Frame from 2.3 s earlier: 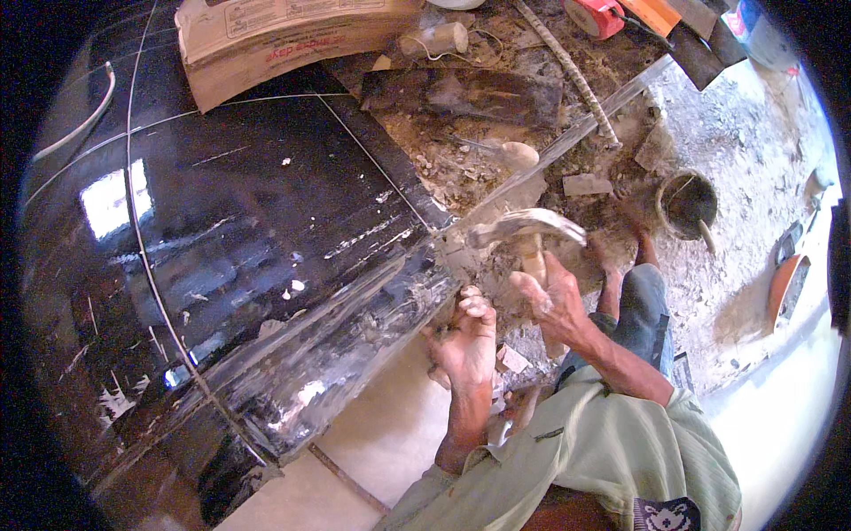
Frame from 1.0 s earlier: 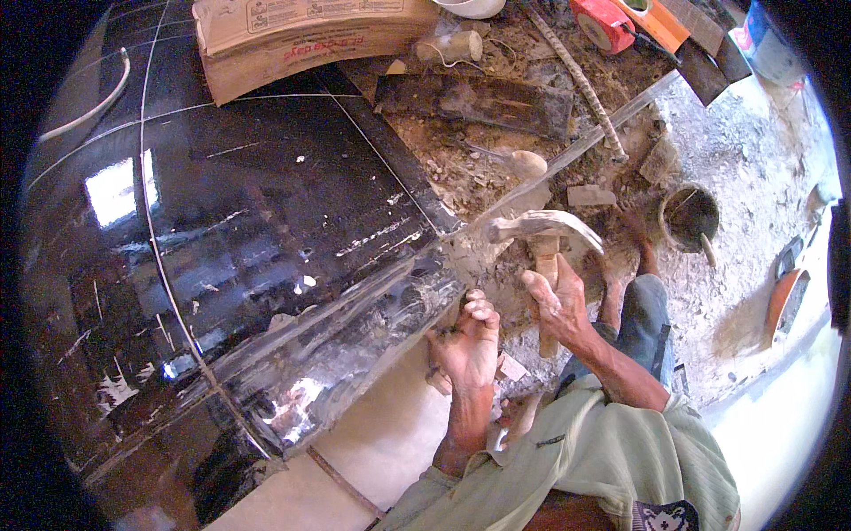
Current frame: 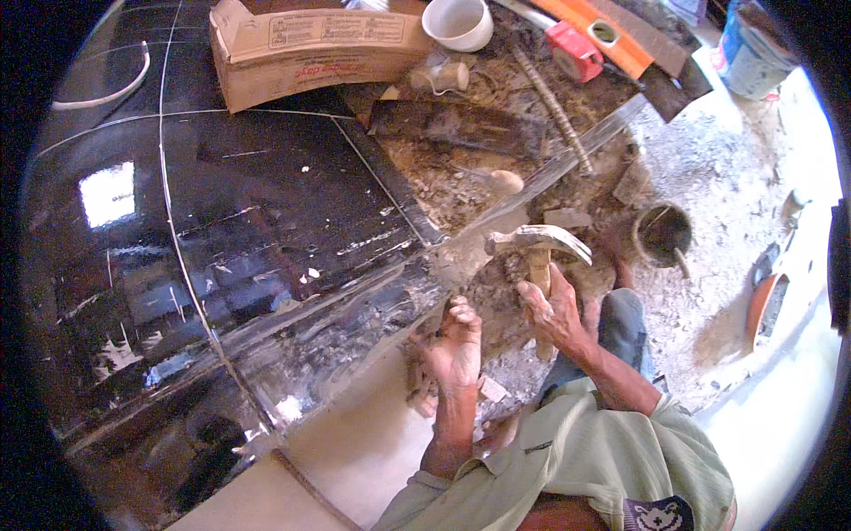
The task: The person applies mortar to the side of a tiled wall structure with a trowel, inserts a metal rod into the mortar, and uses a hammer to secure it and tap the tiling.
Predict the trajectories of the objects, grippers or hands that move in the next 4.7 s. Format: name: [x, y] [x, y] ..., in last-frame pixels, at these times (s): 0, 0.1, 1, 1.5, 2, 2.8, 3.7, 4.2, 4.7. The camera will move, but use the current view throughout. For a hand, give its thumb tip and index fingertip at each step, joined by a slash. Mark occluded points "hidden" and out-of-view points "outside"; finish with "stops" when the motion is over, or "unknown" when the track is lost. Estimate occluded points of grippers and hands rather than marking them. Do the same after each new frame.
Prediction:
claw hammer with wooden handle: [540, 271] [560, 273] [625, 236] [628, 223] [618, 239] [611, 244] [557, 119] [540, 94] [538, 90]
left hand: [413, 327]/[448, 296] [415, 326]/[451, 295] [338, 416]/[280, 440] [306, 392]/[255, 483] [283, 381]/[241, 480] [430, 382]/[385, 391] [464, 315]/[468, 299] [467, 333]/[462, 319] [424, 345]/[403, 354]
right hand: [520, 285]/[532, 280] [544, 289]/[555, 278] [624, 254]/[631, 244] [630, 241]/[641, 229] [626, 260]/[627, 239] [614, 264]/[614, 241] [541, 126]/[555, 134] [524, 98]/[545, 109] [526, 95]/[539, 80]

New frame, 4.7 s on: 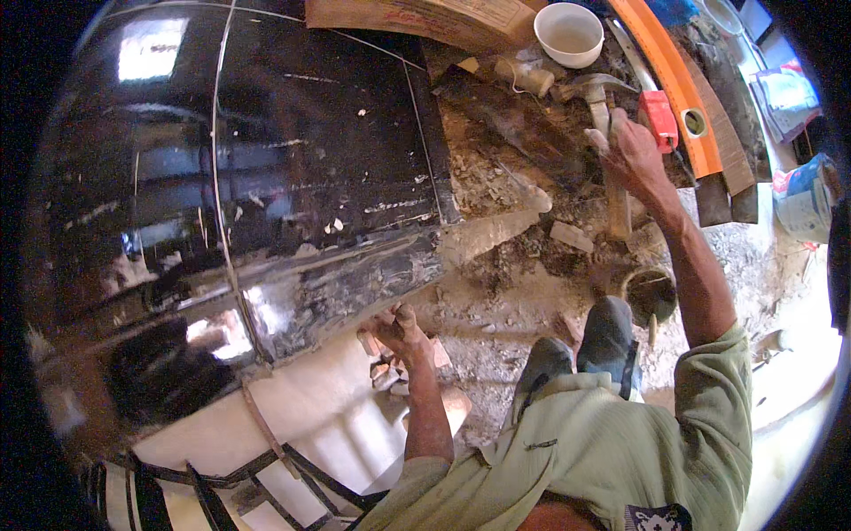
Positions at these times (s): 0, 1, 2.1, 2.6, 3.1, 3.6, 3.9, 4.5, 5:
small trowel with wooden handle: [525, 189] [525, 189] [527, 191] [487, 232] [465, 219] [458, 214] [453, 214] [451, 213] [457, 218]
left hand: [400, 302]/[378, 302] [420, 295]/[369, 276] [432, 249]/[375, 293] stops
right hand: [592, 132]/[610, 124] [499, 244]/[498, 234] [532, 200]/[538, 188] [491, 236]/[493, 229] [466, 223]/[471, 215] [458, 218]/[463, 215] [457, 218]/[460, 214] [456, 219]/[457, 212] [461, 222]/[463, 219]

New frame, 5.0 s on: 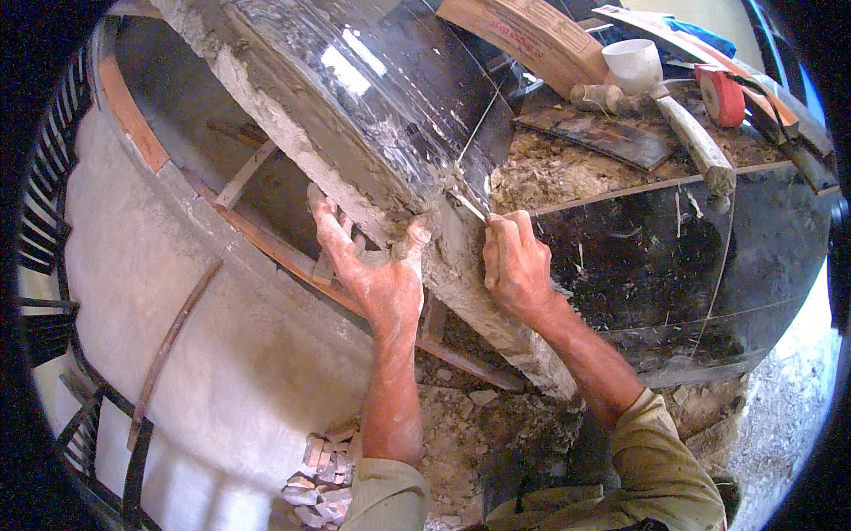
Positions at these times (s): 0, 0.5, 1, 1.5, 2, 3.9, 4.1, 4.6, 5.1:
small trowel with wooden handle: [484, 219] [485, 220] [486, 217] [480, 220] [479, 219] [484, 209] [517, 226] [485, 251] [477, 234]
left hand: [422, 229]/[320, 199] [426, 240]/[319, 204] [434, 246]/[321, 217] [401, 231]/[303, 193] [423, 223]/[312, 163] [426, 216]/[327, 152] [422, 213]/[325, 149] [413, 211]/[327, 146] [416, 209]/[332, 135]
right hand: [488, 241]/[491, 219] [487, 242]/[492, 217] [490, 242]/[495, 216] [484, 243]/[490, 221] [483, 243]/[487, 222] [515, 237]/[516, 223] [547, 257]/[540, 242] [517, 281]/[518, 274] [506, 262]/[512, 252]

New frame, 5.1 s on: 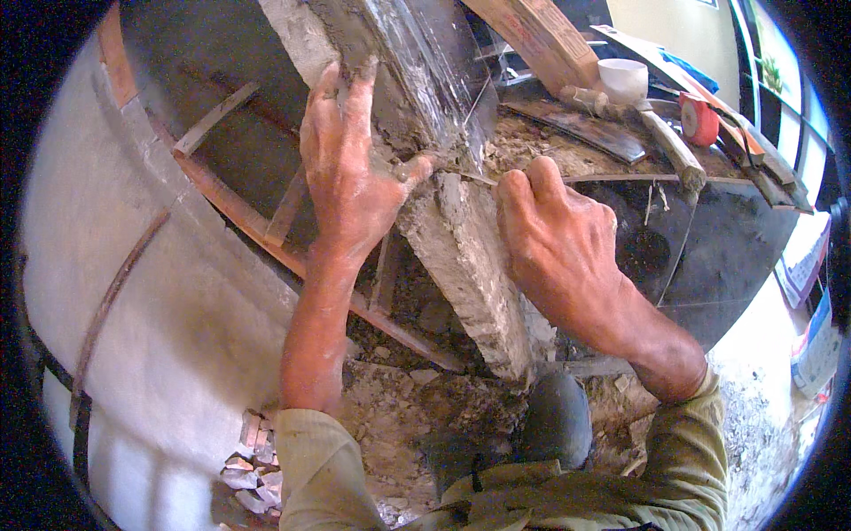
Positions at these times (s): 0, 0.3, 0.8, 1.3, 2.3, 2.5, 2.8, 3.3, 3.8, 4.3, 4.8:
small trowel with wooden handle: [495, 185] [539, 205] [496, 179] [519, 218] [481, 100] [479, 72] [497, 39] [444, 32] [430, 2] outside outside
left hand: [424, 159]/[374, 64] [398, 138]/[364, 36] [355, 162]/[267, 91] [337, 249]/[270, 210] [335, 333]/[292, 303] [330, 343]/[289, 315] [330, 364]/[288, 342] [338, 384]/[296, 366] [339, 393]/[299, 378] [341, 412]/[302, 401] [339, 414]/[301, 405]
right hand: [515, 215]/[523, 206] [556, 237]/[561, 225] [512, 209]/[522, 199] [535, 241]/[540, 233] [505, 97]/[530, 96] [504, 79]/[516, 75] [527, 49]/[530, 44] [473, 37]/[489, 41] outside outside outside

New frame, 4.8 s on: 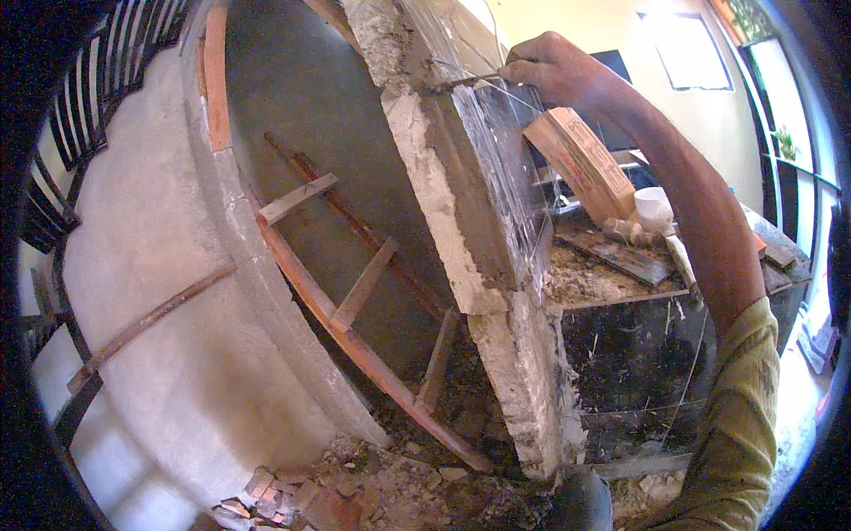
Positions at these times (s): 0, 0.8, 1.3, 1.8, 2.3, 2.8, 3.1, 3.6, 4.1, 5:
small trowel with wooden handle: [493, 76] [476, 27] [570, 190] [614, 319] [653, 430] [721, 443] [715, 437] outside hidden outside
left hand: [369, 488]/[332, 472] [373, 485]/[334, 470] [382, 473]/[343, 456] [428, 420]/[382, 394] [434, 410]/[401, 384] [453, 432]/[424, 411] [440, 446]/[413, 428] [435, 472]/[415, 459] [450, 452]/[430, 439] [453, 460]/[435, 445]
right hand: [513, 78]/[508, 80] [486, 34]/[500, 38] [588, 202]/[592, 196] [621, 329]/[625, 324] [658, 451]/[664, 442] [725, 457]/[724, 456] [720, 450]/[721, 449] unknown

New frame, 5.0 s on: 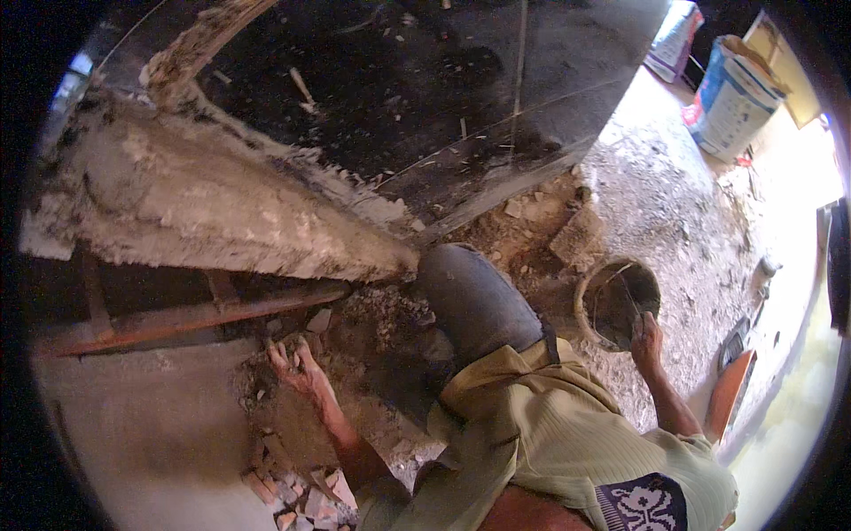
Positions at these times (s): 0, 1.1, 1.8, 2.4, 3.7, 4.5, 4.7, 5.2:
short thin metal rod: hidden hidden hidden outside [115, 83] [97, 108] stops
left hand: [298, 343]/[271, 341] [283, 340]/[250, 340] unknown
right hand: [637, 320]/[639, 323] [507, 229]/[500, 209] [246, 2]/outside outside [137, 65]/[142, 56] [120, 89]/[124, 91] [120, 95]/[126, 94] [120, 98]/[123, 88]

